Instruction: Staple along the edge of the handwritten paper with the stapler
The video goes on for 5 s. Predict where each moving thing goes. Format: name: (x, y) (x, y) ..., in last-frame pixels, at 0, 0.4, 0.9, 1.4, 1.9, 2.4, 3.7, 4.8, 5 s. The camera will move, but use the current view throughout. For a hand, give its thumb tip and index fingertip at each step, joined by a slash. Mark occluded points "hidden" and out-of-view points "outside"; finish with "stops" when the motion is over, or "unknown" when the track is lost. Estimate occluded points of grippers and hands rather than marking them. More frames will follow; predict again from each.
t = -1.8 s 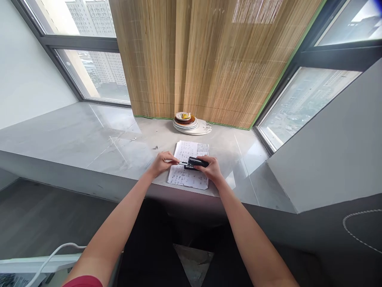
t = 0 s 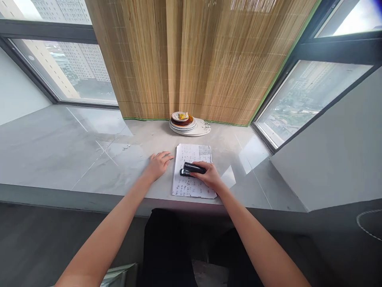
black stapler: (193, 169) (193, 170) (194, 171) (193, 175) (201, 182) (205, 182) (231, 164) (209, 169) (206, 171)
left hand: (167, 161)/(174, 159) (168, 160)/(169, 150) (168, 159)/(169, 153) (163, 166)/(165, 159) (165, 170)/(167, 163) (173, 156)/(176, 156) (191, 173)/(199, 166) (193, 156)/(196, 151) (191, 155)/(192, 153)
right hand: (190, 174)/(191, 166) (190, 173)/(191, 165) (190, 174)/(190, 165) (190, 178)/(189, 169) (200, 187)/(199, 179) (204, 187)/(200, 177) (230, 167)/(228, 158) (213, 171)/(209, 162) (208, 171)/(206, 161)

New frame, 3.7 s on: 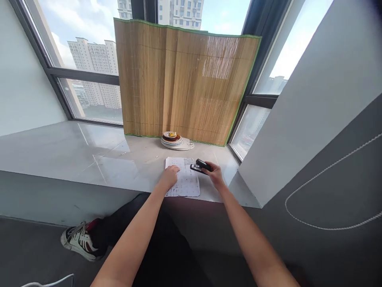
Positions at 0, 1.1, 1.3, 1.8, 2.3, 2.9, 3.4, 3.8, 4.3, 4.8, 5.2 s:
black stapler: (202, 167) (185, 170) (183, 172) (182, 173) (175, 163) (183, 172) (186, 175) stops
small strip of staples: hidden hidden hidden hidden hidden (163, 170) (163, 171) (185, 157) (206, 160) stops
left hand: (173, 176)/(180, 171) (176, 162)/(179, 159) (174, 161)/(175, 160) (165, 160)/(167, 159) (161, 160)/(166, 156) (157, 157)/(163, 154) (153, 154)/(163, 151) (160, 148)/(164, 150) (163, 155)/(163, 155) (158, 162)/(159, 163) (156, 160)/(158, 162)
right hand: (201, 169)/(202, 164) (189, 171)/(187, 166) (186, 172)/(185, 165) (191, 170)/(192, 171) (180, 165)/(176, 161) (183, 173)/(185, 170) (164, 170)/(159, 170) (186, 158)/(185, 155) (207, 162)/(207, 162) (204, 171)/(203, 171) (203, 171)/(201, 172)

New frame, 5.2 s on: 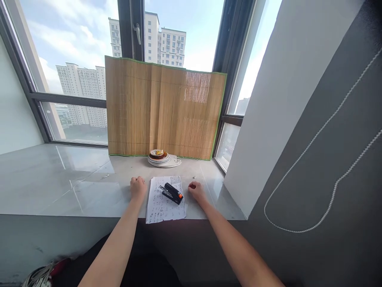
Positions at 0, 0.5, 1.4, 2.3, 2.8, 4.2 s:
left hand: (142, 181)/(145, 183) (151, 178)/(152, 181) (164, 186)/(163, 187) (169, 195)/(169, 185) (153, 176)/(155, 180) unknown
right hand: (190, 188)/(189, 189) (187, 187)/(186, 189) (175, 196)/(171, 187) (178, 196)/(176, 188) (169, 197)/(168, 189) (158, 182)/(161, 176)

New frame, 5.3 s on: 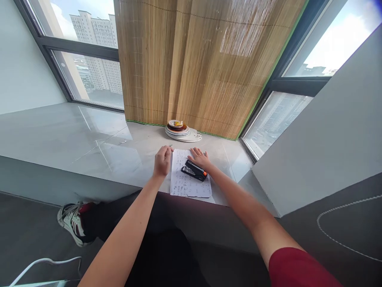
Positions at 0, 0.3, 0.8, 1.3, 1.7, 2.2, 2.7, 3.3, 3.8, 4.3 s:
black stapler: (195, 171) (195, 171) (195, 171) (193, 171) (212, 152) (216, 158) (211, 158) (205, 158) stops
left hand: (171, 149)/(174, 155) (176, 139)/(180, 143) (184, 152)/(187, 153) (186, 160)/(188, 156) (188, 161)/(191, 159) (202, 174)/(206, 164) (198, 170)/(203, 164) stops
right hand: (187, 155)/(190, 149) (187, 155)/(190, 149) (188, 154)/(191, 148) (194, 173)/(193, 167) (213, 152)/(212, 147) (215, 158)/(211, 152) (209, 158)/(204, 151) (206, 157)/(198, 152) stops

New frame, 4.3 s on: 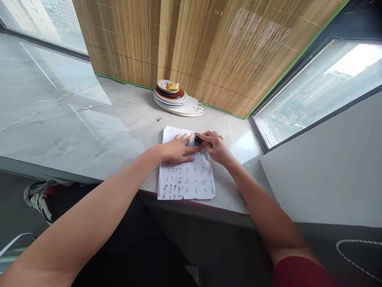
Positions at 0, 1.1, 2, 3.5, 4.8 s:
black stapler: (202, 140) (213, 139) (192, 141) (187, 149) (197, 139)
right hand: (204, 142)/(192, 132) (211, 143)/(211, 135) (189, 144)/(195, 144) (197, 149)/(190, 142) (193, 144)/(193, 134)

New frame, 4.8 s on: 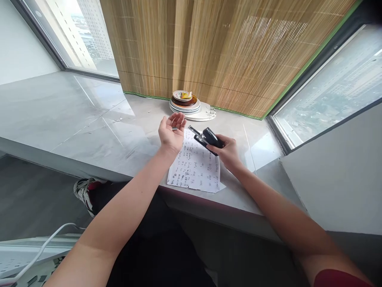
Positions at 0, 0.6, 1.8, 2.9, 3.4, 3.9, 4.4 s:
black stapler: (209, 140) (213, 147) (213, 147) (214, 143) (217, 144) (222, 146) (200, 148)
small strip of staples: (175, 130) (202, 138) (227, 134) stops
left hand: (167, 114)/(177, 111) (197, 114)/(212, 122) (171, 128)/(175, 126) (197, 142)/(197, 138) (198, 145)/(198, 143) (201, 148)/(208, 131) (182, 115)/(181, 115)
right hand: (207, 145)/(207, 136) (205, 145)/(203, 139) (228, 136)/(224, 135) (204, 147)/(203, 140) (205, 147)/(205, 140) (211, 150)/(210, 141) (196, 150)/(196, 141)

